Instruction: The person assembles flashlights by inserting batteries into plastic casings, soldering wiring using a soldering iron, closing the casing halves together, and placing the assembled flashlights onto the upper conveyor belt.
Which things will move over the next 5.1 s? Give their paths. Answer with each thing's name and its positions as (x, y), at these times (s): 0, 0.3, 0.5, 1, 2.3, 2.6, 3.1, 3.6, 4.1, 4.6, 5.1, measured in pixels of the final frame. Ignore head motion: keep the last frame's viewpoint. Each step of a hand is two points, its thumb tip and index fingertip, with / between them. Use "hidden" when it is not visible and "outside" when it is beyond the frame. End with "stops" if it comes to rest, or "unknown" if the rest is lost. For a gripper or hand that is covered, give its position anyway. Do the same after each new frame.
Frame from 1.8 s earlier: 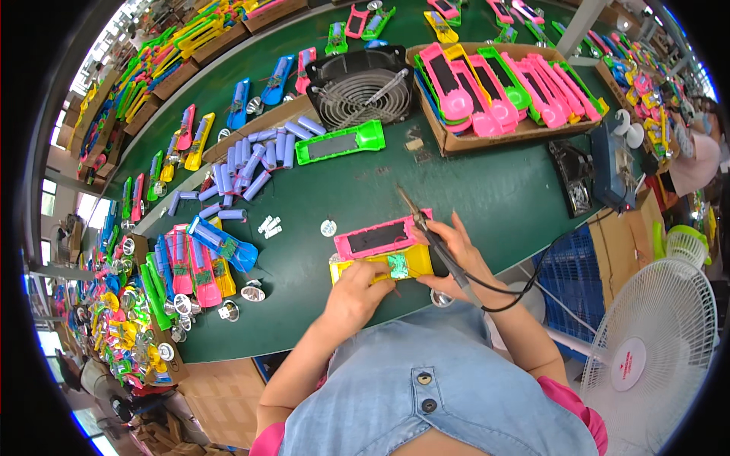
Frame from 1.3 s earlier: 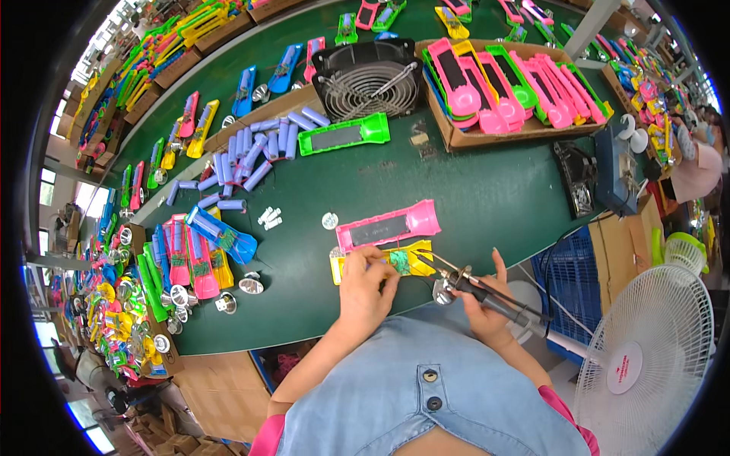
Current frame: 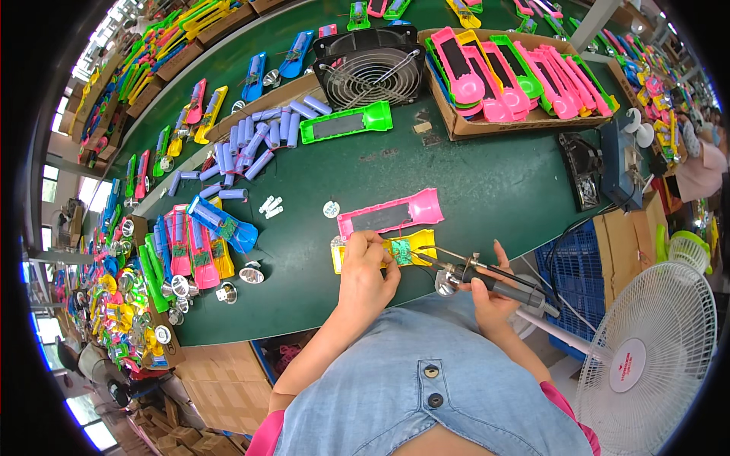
soldering iron: (493, 283) (495, 283) (493, 282) (489, 283) (490, 285) (481, 281) (478, 280) (493, 283) (512, 271) (534, 251) (550, 226)
pink casing cover with solar panel: (390, 215) (390, 215) (390, 215) (390, 215) (390, 215) (390, 215) (390, 215) (390, 215) (390, 215) (377, 239) (364, 76)
yellow flashlight body with battery: (383, 251) (385, 250) (383, 252) (383, 249) (383, 249) (383, 249) (383, 249) (386, 247) (388, 246) (389, 257) (384, 100)
left hand: (388, 262)/(384, 259) (389, 262)/(387, 258) (348, 288)/(362, 275) (380, 277)/(389, 261) (389, 275)/(395, 263) stops
right hand: (470, 279)/(474, 267) (472, 282)/(478, 269) (472, 279)/(477, 267) (466, 280)/(472, 268) (466, 282)/(472, 269) (460, 279)/(465, 269) (459, 279)/(463, 269) (467, 279)/(473, 267) (497, 267)/(504, 254) (522, 245)/(529, 235) (542, 217)/(551, 205)

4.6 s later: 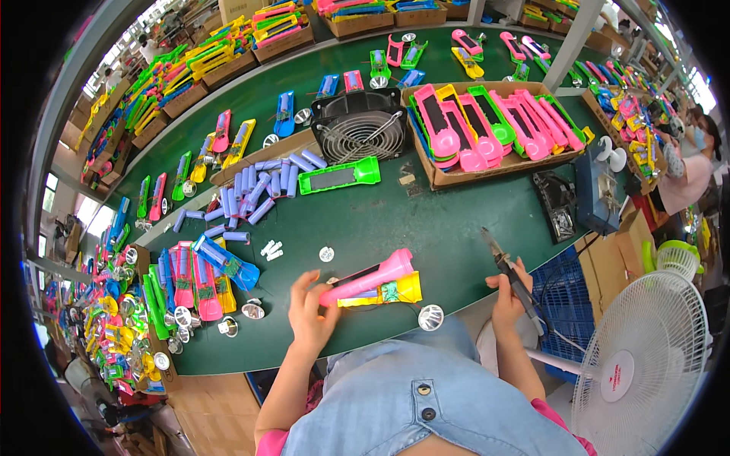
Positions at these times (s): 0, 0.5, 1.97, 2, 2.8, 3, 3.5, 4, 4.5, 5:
soldering iron: (513, 280) (528, 257) (520, 264) (519, 262) (524, 156) (511, 238) (442, 302) (455, 281) (500, 265) (457, 290)
pink casing cover with solar panel: (367, 277) (355, 134) (344, 60) stops
yellow flashlight body with battery: (379, 293) (371, 156) hidden hidden (363, 73) stops
pink flashlight body with battery: (354, 81) (354, 81) (419, 49) (427, 70) (353, 312) (358, 318) stops
pink casing cover with solar panel: (436, 119) (436, 119) (436, 119) (436, 119) (462, 130) (449, 218) (393, 288) (395, 288) (452, 257) (464, 242)
green casing cover with solar panel: (339, 176) (339, 176) (339, 176) (339, 176) (339, 176) (339, 176) (339, 176) (339, 176) (343, 178) (373, 268)
left hand: (334, 298)/(328, 287) (322, 189)/(292, 158) (386, 67)/(403, 32) (394, 85)/(412, 48) (400, 304)/(412, 282) (397, 304)/(406, 294) (345, 295)/(348, 290) (352, 282)/(352, 280) (318, 197)/(319, 188) (320, 281)/(326, 267)
right hand: (501, 276)/(508, 267) (520, 249)/(528, 237) (512, 254)/(518, 242) (511, 253)/(516, 241) (506, 140)/(510, 123) (491, 228)/(499, 217) (428, 300)/(427, 288) (438, 281)/(441, 267) (491, 253)/(488, 239) (434, 294)/(439, 271)

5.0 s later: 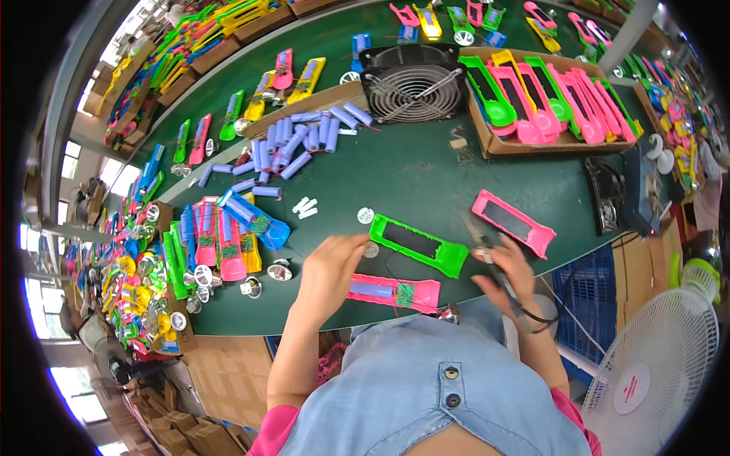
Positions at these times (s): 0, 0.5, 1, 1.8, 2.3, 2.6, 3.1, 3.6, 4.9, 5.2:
soldering iron: (500, 277) (481, 281) (475, 263) (469, 264) (492, 281) (487, 276) (490, 279) (488, 281) (457, 279) (443, 289)
green casing cover with solar panel: (417, 245) (429, 268) (420, 269) (418, 269) (429, 269) (429, 270) (428, 269) (405, 264) stops
left hand: (357, 254)/(365, 239) (384, 271)/(387, 265) (387, 268)/(387, 268) (385, 267)/(387, 268) (386, 267)/(387, 266) (384, 268)/(384, 266) (414, 300)/(427, 285) (409, 269)/(411, 268) (413, 265)/(412, 266) (411, 275)/(408, 271)
right hand: (475, 277)/(485, 255) (468, 285)/(464, 267) (465, 263)/(463, 258) (454, 268)/(452, 260) (471, 293)/(484, 265) (469, 291)/(482, 259) (468, 289)/(479, 258) (466, 289)/(473, 267) (436, 303)/(454, 264) (428, 312)/(437, 269)

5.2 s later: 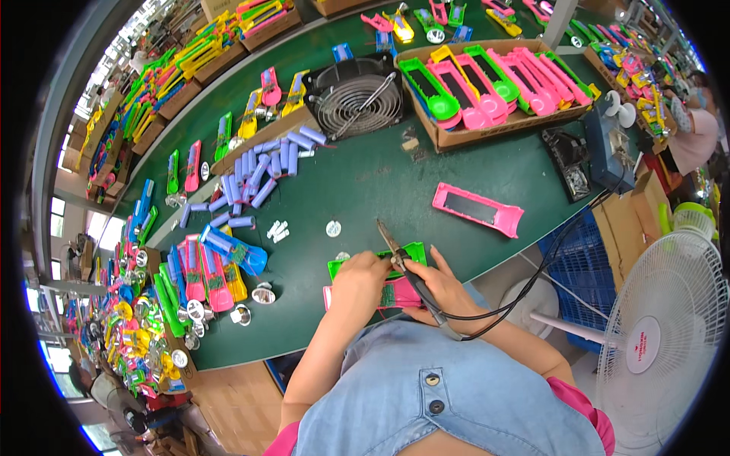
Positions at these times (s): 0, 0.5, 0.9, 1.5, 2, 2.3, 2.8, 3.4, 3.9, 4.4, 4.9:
soldering iron: (417, 283) (440, 259) (482, 287) (470, 282) (484, 282) (481, 284) (480, 286) (482, 288) (473, 288) (493, 275) (520, 231)
pink flashlight body with battery: (379, 295) (379, 279) stops
green casing cover with solar panel: (379, 261) (377, 245) stops
left hand: (385, 274)/(381, 271) (394, 295)/(396, 285) (387, 289)/(384, 288) (386, 290)/(383, 289) (386, 290)/(383, 288) (386, 286)/(384, 284) (336, 316)/(333, 304) (388, 305)/(391, 287) (386, 303)/(393, 290) (388, 302)/(395, 290) (333, 263)/(336, 245)
right hand: (408, 308)/(407, 263) (419, 285)/(416, 247) (464, 290)/(467, 275) (455, 284)/(456, 270) (464, 285)/(467, 269) (461, 289)/(465, 272) (460, 291)/(461, 275) (462, 291)/(464, 278) (456, 292)/(458, 277) (477, 276)/(479, 259) (490, 236)/(503, 207)

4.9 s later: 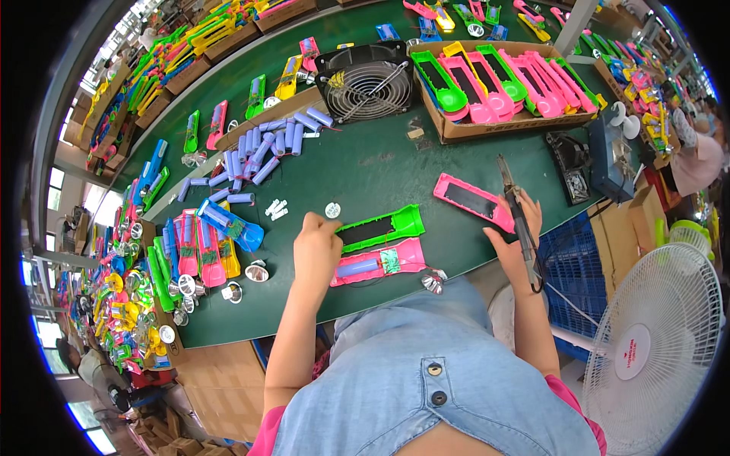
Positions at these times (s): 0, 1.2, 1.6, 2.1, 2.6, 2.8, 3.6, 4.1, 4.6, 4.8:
soldering iron: (520, 226) (513, 220) (509, 222) (523, 227) (477, 233) (455, 240) (450, 232) (445, 234) (469, 254) (470, 246)
pink flashlight body with battery: (376, 263) hidden hidden (390, 23) stops
pink casing cover with solar panel: (474, 202) (478, 205) (475, 205) (479, 193) (433, 198) (402, 224) (398, 241) (397, 242) (404, 240) (404, 242)
green casing cover with solar panel: (378, 229) (380, 19) stops
blue flashlight body with battery: (388, 33) (388, 33) (406, 21) (374, 238) (371, 251) stops
left hand: (332, 241)/(336, 224) (382, 42)/(401, 20) (390, 36)/(414, 14) (392, 273)/(415, 225) (389, 266)/(396, 257) (378, 244)/(379, 246) (367, 242)/(365, 246) stops
right hand: (491, 228)/(506, 200) (492, 229)/(502, 202) (489, 231)/(498, 203) (503, 222)/(510, 198) (465, 227)/(457, 211) (444, 242)/(435, 221) (435, 236)/(434, 229) (429, 239)/(426, 232) (452, 255)/(458, 235) (447, 262)/(452, 233)

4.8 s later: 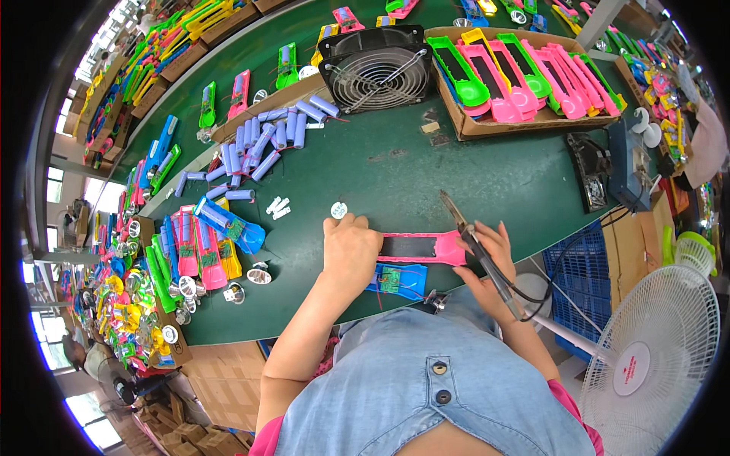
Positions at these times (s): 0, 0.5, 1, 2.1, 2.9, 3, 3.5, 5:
soldering iron: (481, 254) (472, 251) (463, 248) (476, 246) (427, 272) (431, 269) (454, 252) (497, 282)
pink casing cover with solar panel: (413, 247) (403, 245) (393, 243) (383, 249) (382, 244) (385, 240) (387, 231) (390, 226)
blue flashlight body with battery: (386, 279) (386, 279) (373, 281) (386, 279) (386, 279) (386, 279) (392, 265) (393, 260)
left hand: (370, 246)/(369, 250) (407, 277)/(417, 260) (410, 280)/(418, 268) (394, 251)/(394, 250) (391, 250)/(392, 248) (388, 255)/(389, 250) (404, 281)/(409, 276) (397, 271)/(395, 270)

